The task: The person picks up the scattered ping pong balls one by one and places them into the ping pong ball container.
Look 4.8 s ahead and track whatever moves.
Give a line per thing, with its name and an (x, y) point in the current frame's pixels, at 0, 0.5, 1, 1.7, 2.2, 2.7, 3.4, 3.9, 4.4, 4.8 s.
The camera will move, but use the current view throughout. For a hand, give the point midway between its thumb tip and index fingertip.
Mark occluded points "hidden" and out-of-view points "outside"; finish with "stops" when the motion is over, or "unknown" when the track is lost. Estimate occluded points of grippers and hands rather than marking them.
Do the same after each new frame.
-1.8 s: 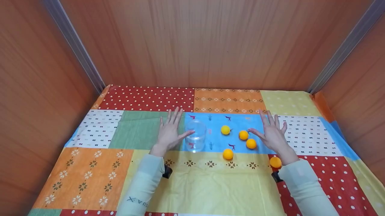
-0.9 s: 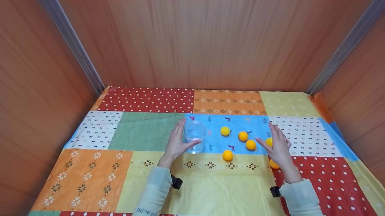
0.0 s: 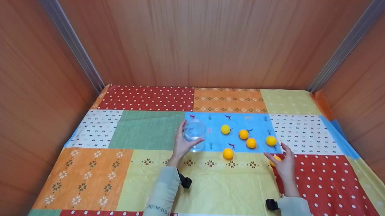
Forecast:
orange ping pong ball: (276, 161) (276, 161) (276, 161) (274, 161) (269, 156) (258, 146) (230, 133) (214, 126) (203, 124) (198, 145)
right hand: (272, 148) (274, 154) (274, 157) (271, 159) (265, 153) (252, 144) (225, 133) (209, 126) (197, 124) (193, 124)

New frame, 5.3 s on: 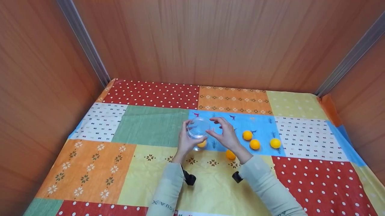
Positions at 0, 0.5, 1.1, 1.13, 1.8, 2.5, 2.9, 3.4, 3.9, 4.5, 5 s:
orange ping pong ball: (230, 154) (230, 154) (230, 154) (230, 154) (231, 154) (231, 152) (231, 149) (228, 143) (223, 135) (213, 126) (204, 122)
right hand: (205, 125) (215, 135) (224, 146) (224, 146) (226, 153) (226, 152) (226, 149) (223, 143) (217, 135) (208, 127) (198, 123)

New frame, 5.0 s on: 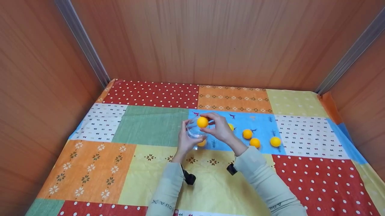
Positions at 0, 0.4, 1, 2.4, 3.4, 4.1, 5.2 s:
orange ping pong ball: (203, 122) (197, 131) hidden hidden hidden hidden hidden
yellow ping pong ball: (276, 142) (276, 142) (276, 142) (276, 142) (275, 142) (275, 141) (258, 133)
right hand: (198, 122) (199, 120) (217, 119) (266, 124) (273, 136) (271, 139) (255, 131)

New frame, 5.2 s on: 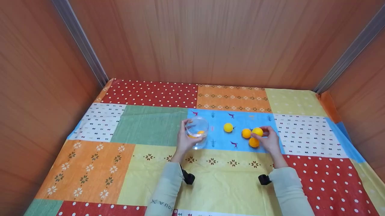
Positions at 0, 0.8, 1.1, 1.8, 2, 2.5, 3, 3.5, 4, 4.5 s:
yellow ping pong ball: (257, 133) (236, 126) (228, 124) (210, 119) (206, 120) (200, 133) stops
right hand: (254, 131) (231, 126) (224, 124) (205, 118) (201, 119) (203, 118) (213, 117) (219, 119) (223, 122) (224, 125)

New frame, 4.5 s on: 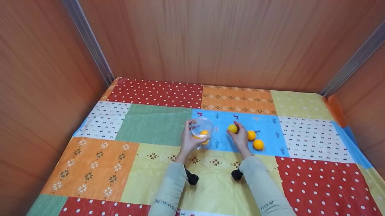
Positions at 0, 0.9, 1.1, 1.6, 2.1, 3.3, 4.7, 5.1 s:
yellow ping pong ball: (232, 128) (233, 128) (234, 127) (231, 123) (223, 120) (199, 130) stops
right hand: (229, 126) (230, 126) (230, 125) (228, 121) (219, 118) (202, 121) (230, 133) (241, 136)

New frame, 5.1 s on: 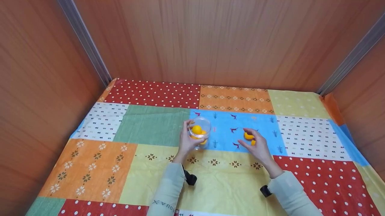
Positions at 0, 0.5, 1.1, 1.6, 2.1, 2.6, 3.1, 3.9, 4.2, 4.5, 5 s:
orange ping pong ball: (254, 143) (254, 143) (256, 144) (256, 145) (254, 145) (248, 142) (238, 139) (218, 130) (211, 125) (206, 124) (204, 129)
right hand: (239, 136) (250, 138) (253, 139) (252, 142) (250, 143) (244, 142) (234, 139) (213, 130) (206, 125) (201, 123) (207, 122)

